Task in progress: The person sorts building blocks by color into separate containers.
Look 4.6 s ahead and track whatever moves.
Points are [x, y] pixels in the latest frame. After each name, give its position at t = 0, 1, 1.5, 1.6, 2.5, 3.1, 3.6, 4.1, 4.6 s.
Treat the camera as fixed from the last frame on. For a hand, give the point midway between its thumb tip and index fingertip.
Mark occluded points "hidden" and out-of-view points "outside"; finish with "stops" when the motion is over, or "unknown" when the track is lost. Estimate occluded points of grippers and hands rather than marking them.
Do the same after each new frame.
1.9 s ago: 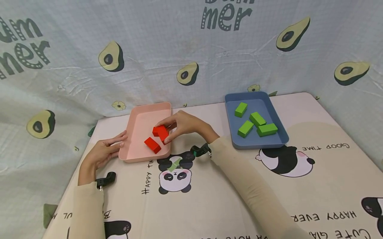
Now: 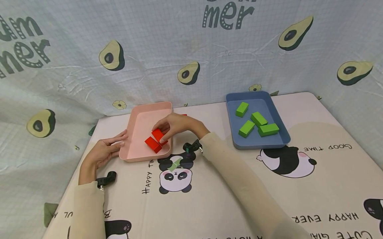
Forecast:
red block: [159, 137] [158, 138] [164, 143] stops
red block: [179, 117] [179, 117] [179, 118] [180, 118] [181, 120] [181, 124] [181, 123] [181, 122] [180, 125]
right hand: [155, 137] [155, 139] [158, 128] [161, 123] [177, 119] [178, 125] [178, 123] [177, 122] [176, 126]

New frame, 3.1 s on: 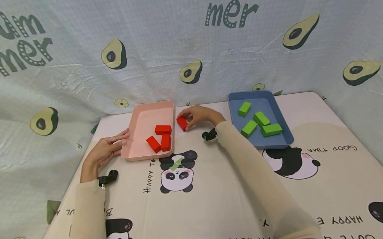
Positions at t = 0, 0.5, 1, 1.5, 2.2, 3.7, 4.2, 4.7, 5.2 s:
red block: [183, 123] [183, 122] [183, 121] [182, 124] [182, 127] [177, 130] [175, 130] [172, 130] [168, 130]
right hand: [180, 124] [180, 123] [178, 122] [178, 125] [177, 127] [173, 130] [171, 131] [168, 131] [163, 131]

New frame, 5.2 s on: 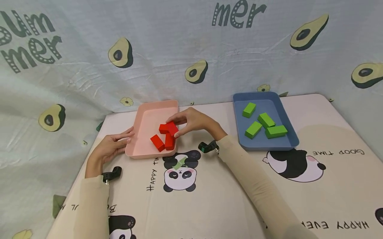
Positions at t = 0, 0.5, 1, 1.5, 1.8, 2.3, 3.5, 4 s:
red block: [172, 129] [168, 128] [167, 128] [165, 128] [164, 128] [162, 128] [155, 128] [151, 129]

